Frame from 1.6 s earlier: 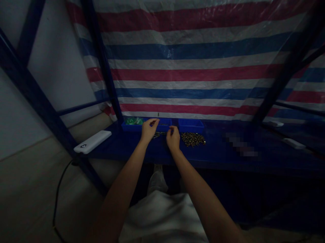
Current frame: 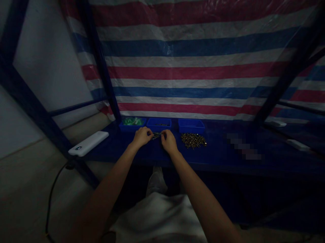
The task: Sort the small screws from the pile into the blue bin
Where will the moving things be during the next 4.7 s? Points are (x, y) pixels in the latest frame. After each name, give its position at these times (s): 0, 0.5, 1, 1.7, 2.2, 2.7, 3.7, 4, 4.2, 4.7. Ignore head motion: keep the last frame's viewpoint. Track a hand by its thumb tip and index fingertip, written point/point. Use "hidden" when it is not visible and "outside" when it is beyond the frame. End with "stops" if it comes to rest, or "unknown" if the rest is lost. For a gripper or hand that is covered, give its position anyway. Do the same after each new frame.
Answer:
small metal screw: hidden hidden hidden (160, 134) (155, 119) (163, 132) (157, 123) (158, 121) hidden hidden
left hand: (153, 135)/(153, 135) (154, 138)/(153, 140) (152, 139)/(153, 139) (160, 138)/(160, 138) (156, 125)/(156, 125) (160, 133)/(161, 132) (157, 127)/(156, 127) (157, 122)/(157, 123) (155, 125)/(155, 125) (153, 138)/(155, 137)
right hand: (164, 135)/(162, 134) (163, 136)/(161, 135) (164, 136)/(161, 135) (163, 131)/(162, 134) (168, 130)/(166, 129) (168, 132)/(166, 130) (168, 133)/(165, 130) (166, 134)/(164, 132) (163, 136)/(161, 135) (161, 139)/(160, 139)

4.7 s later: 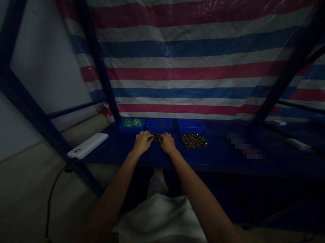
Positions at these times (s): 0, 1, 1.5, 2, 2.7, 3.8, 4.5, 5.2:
small metal screw: hidden (158, 126) (159, 124) (143, 119) (157, 117) hidden hidden hidden
left hand: (153, 139)/(154, 138) (156, 129)/(157, 130) (158, 127)/(159, 128) (148, 124)/(149, 124) (156, 121)/(156, 122) (154, 139)/(154, 140) (153, 136)/(154, 138) (154, 123)/(154, 123)
right hand: (161, 140)/(160, 140) (168, 132)/(165, 129) (167, 133)/(165, 130) (167, 134)/(165, 131) (166, 135)/(163, 132) (160, 138)/(159, 139) (161, 137)/(159, 137) (167, 133)/(166, 130)

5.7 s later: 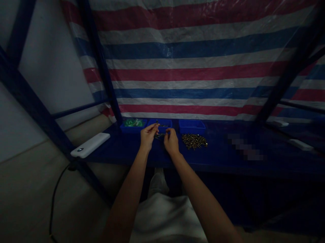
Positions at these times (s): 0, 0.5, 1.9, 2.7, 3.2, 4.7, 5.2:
small metal screw: (158, 126) (149, 123) hidden hidden hidden hidden hidden
small metal screw: hidden hidden hidden hidden hidden (162, 126) (147, 125)
left hand: (158, 126)/(159, 124) (153, 128)/(155, 127) (153, 138)/(155, 136) (154, 139)/(156, 138) (155, 138)/(157, 139) (162, 129)/(162, 128) (152, 128)/(154, 128)
right hand: (167, 135)/(165, 131) (167, 135)/(165, 131) (162, 140)/(161, 140) (161, 140)/(161, 139) (161, 140)/(161, 139) (169, 133)/(166, 133) (169, 134)/(166, 134)

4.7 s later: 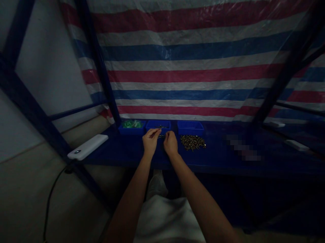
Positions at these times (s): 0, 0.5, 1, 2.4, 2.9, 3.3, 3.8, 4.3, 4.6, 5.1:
small metal screw: (160, 128) (146, 127) (161, 126) hidden hidden hidden hidden hidden hidden hidden
small metal screw: hidden hidden hidden hidden hidden (154, 124) (164, 132) (159, 128) (156, 119) hidden
left hand: (161, 131)/(161, 130) (151, 130)/(152, 130) (162, 131)/(161, 132) (147, 142)/(149, 141) (153, 140)/(155, 140) (154, 129)/(155, 130) (161, 134)/(161, 133) (158, 130)/(157, 130) (156, 122)/(156, 124) (151, 135)/(151, 134)
right hand: (168, 135)/(165, 135) (167, 135)/(165, 135) (167, 136)/(165, 136) (153, 140)/(152, 139) (160, 137)/(157, 137) (171, 133)/(169, 130) (170, 135)/(167, 133) (168, 136)/(166, 134) (168, 137)/(165, 134) (160, 139)/(160, 139)

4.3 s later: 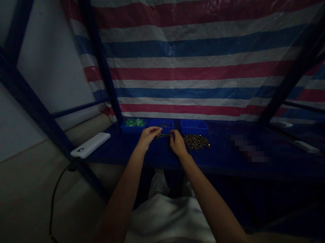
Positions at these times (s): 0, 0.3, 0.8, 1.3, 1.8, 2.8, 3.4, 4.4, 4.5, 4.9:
small metal screw: (162, 126) (159, 117) hidden hidden hidden hidden hidden hidden hidden hidden
small metal screw: hidden hidden hidden hidden hidden (163, 134) (159, 120) (160, 129) (162, 129) (160, 115)
left hand: (161, 129)/(161, 129) (160, 120)/(159, 122) (154, 134)/(154, 133) (152, 137)/(154, 136) (153, 137)/(154, 136) (163, 139)/(164, 139) (161, 126)/(162, 126) (161, 134)/(162, 134) (163, 134)/(164, 135) (162, 119)/(162, 121)
right hand: (172, 135)/(169, 133) (171, 136)/(168, 133) (163, 138)/(163, 137) (160, 137)/(159, 136) (160, 134)/(160, 134) (164, 131)/(163, 134) (167, 137)/(165, 136) stops

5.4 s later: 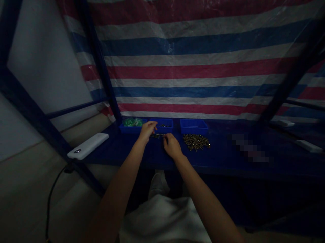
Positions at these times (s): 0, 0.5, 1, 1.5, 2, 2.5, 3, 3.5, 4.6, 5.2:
small metal screw: hidden hidden hidden hidden (152, 134) (155, 131) (154, 129) (163, 127) (158, 124) hidden
left hand: (158, 123)/(158, 124) (151, 135)/(152, 136) (145, 136)/(146, 136) (146, 136)/(146, 136) (147, 135)/(148, 136) (157, 136)/(158, 138) (156, 132)/(157, 134) (161, 128)/(162, 129) (156, 128)/(158, 129) (153, 124)/(153, 125)
right hand: (165, 139)/(162, 139) (163, 140)/(161, 139) (156, 138)/(157, 137) (155, 138)/(155, 136) (154, 133)/(153, 134) (155, 132)/(156, 132) (169, 136)/(167, 135) (170, 138)/(167, 137) stops

